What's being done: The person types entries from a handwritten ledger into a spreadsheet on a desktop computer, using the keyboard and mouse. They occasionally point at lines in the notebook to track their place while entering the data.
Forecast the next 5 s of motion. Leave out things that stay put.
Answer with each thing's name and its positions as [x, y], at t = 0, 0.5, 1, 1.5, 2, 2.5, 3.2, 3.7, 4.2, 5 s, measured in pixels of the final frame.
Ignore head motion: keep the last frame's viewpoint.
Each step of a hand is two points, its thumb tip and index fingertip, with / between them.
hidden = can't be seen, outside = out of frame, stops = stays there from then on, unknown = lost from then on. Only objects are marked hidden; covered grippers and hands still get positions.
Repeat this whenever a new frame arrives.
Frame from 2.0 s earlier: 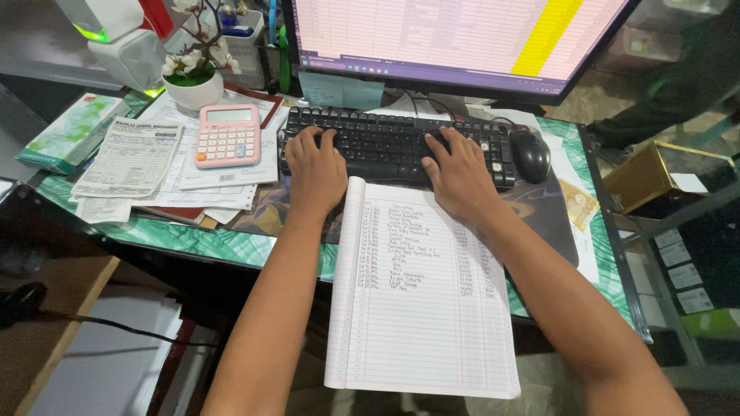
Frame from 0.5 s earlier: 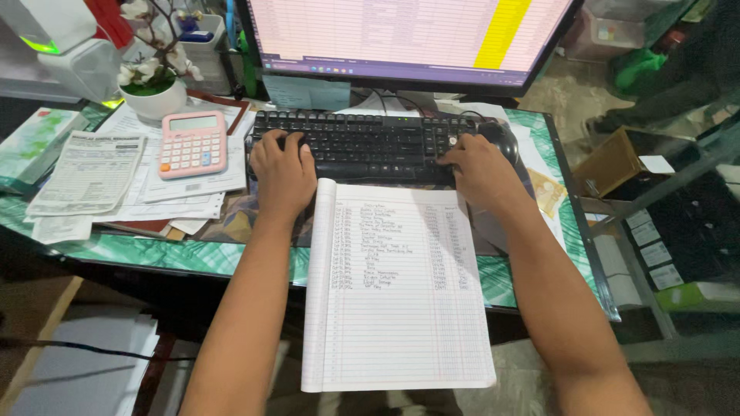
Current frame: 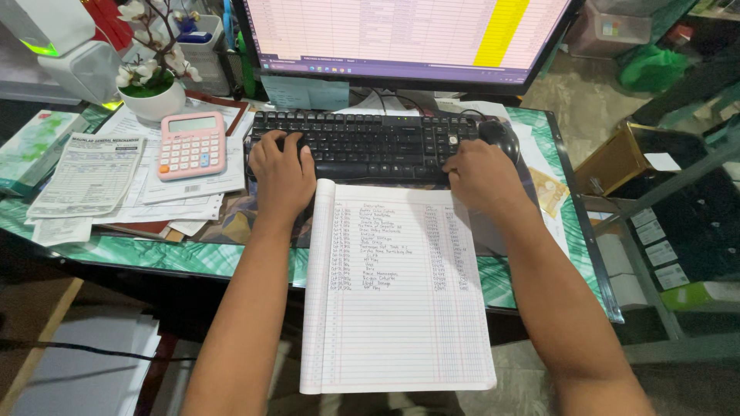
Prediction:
right hand: [455, 172]/[448, 172] [441, 174]/[440, 169] [416, 179]/[421, 167] [378, 183]/[379, 158] [339, 164]/[351, 148] [413, 187]/[394, 162] [449, 181]/[445, 175] [451, 177]/[446, 172] [453, 178]/[446, 172] [370, 266]/[395, 246]

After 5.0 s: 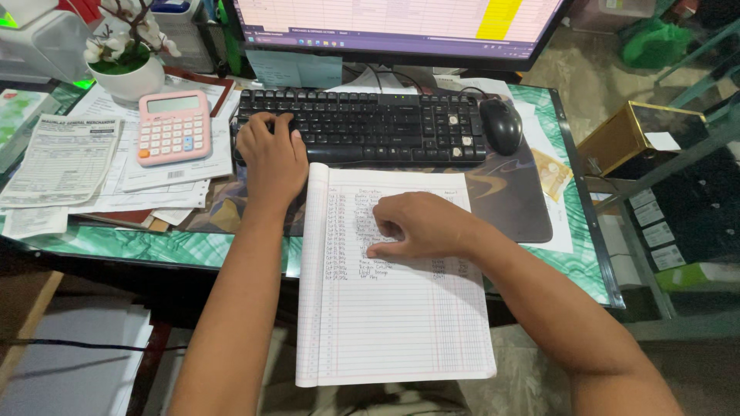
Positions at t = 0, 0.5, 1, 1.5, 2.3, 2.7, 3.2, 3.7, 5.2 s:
right hand: [370, 256]/[396, 234] [393, 263]/[416, 237] [400, 267]/[418, 241] [418, 268]/[424, 242] [455, 270]/[442, 242] [469, 212]/[467, 196] [465, 147]/[453, 134] [465, 151]/[459, 156] [427, 163]/[416, 151]

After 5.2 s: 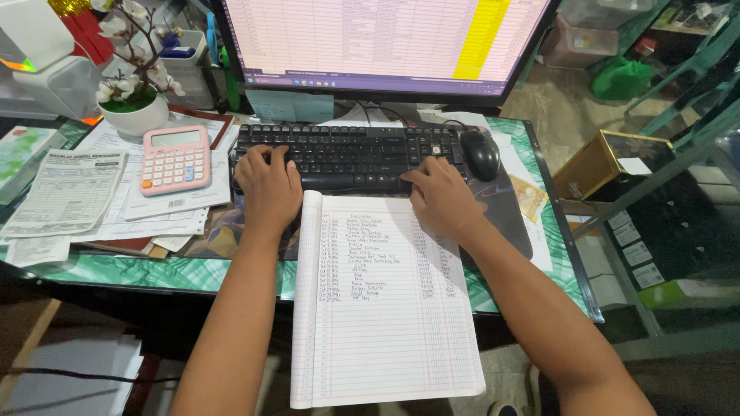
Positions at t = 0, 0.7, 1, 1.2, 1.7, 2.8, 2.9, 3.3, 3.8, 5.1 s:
right hand: [414, 189]/[403, 177] [416, 190]/[409, 182] [418, 187]/[409, 176] [419, 186]/[411, 177] [419, 188]/[410, 180] [403, 191]/[399, 176] [396, 192]/[393, 172] [452, 170]/[443, 168] [449, 175]/[442, 178] [379, 185]/[379, 164]

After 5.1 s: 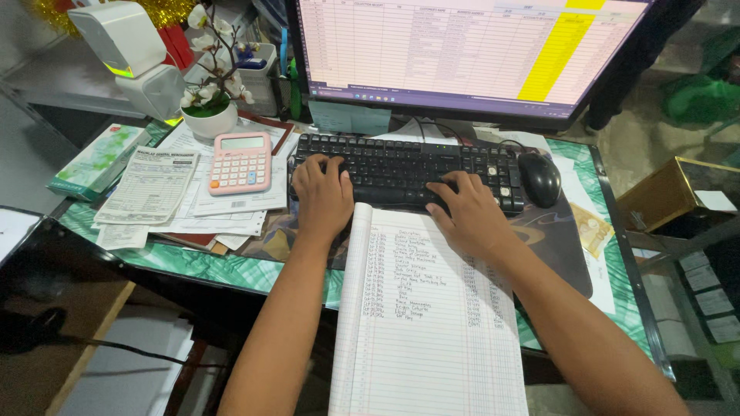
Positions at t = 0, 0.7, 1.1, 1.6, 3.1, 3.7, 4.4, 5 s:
right hand: [430, 209]/[431, 187] [502, 205]/[497, 190] [461, 214]/[466, 191] [426, 243]/[431, 227] [510, 195]/[501, 188] [498, 191]/[495, 184] [444, 193]/[443, 170] [424, 208]/[427, 189]

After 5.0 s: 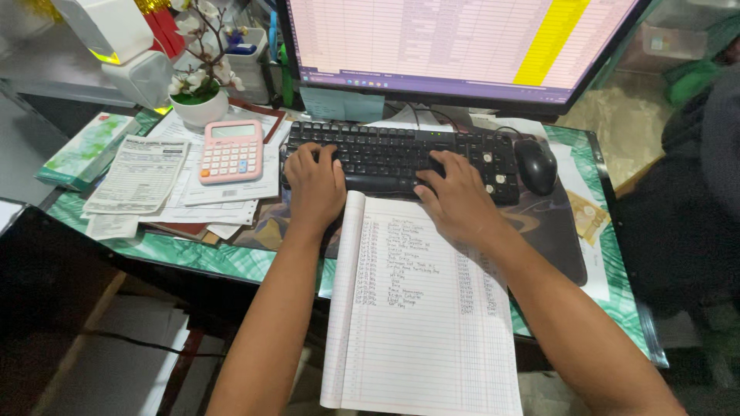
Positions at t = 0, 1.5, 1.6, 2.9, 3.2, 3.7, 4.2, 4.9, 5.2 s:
right hand: [418, 193]/[421, 174] [493, 193]/[486, 187] [502, 190]/[494, 183] [503, 183]/[498, 172] [500, 181]/[499, 175] [491, 207]/[463, 197] [501, 189]/[499, 185] [437, 206]/[433, 183] [421, 200]/[426, 171]

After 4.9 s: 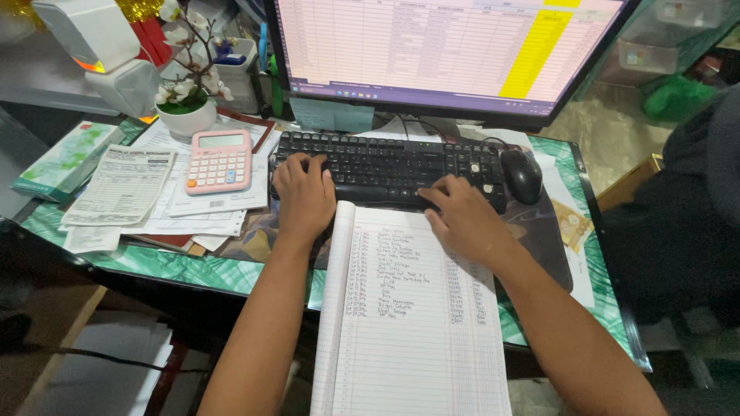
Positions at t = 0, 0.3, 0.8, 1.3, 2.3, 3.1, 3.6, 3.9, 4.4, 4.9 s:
right hand: [427, 217]/[423, 193] [411, 211]/[416, 182] [403, 197]/[417, 160] [416, 206]/[422, 178] [501, 206]/[484, 200] [477, 202]/[470, 186] [492, 192]/[484, 184] [487, 186]/[471, 172] [502, 184]/[484, 167] [493, 187]/[482, 185]

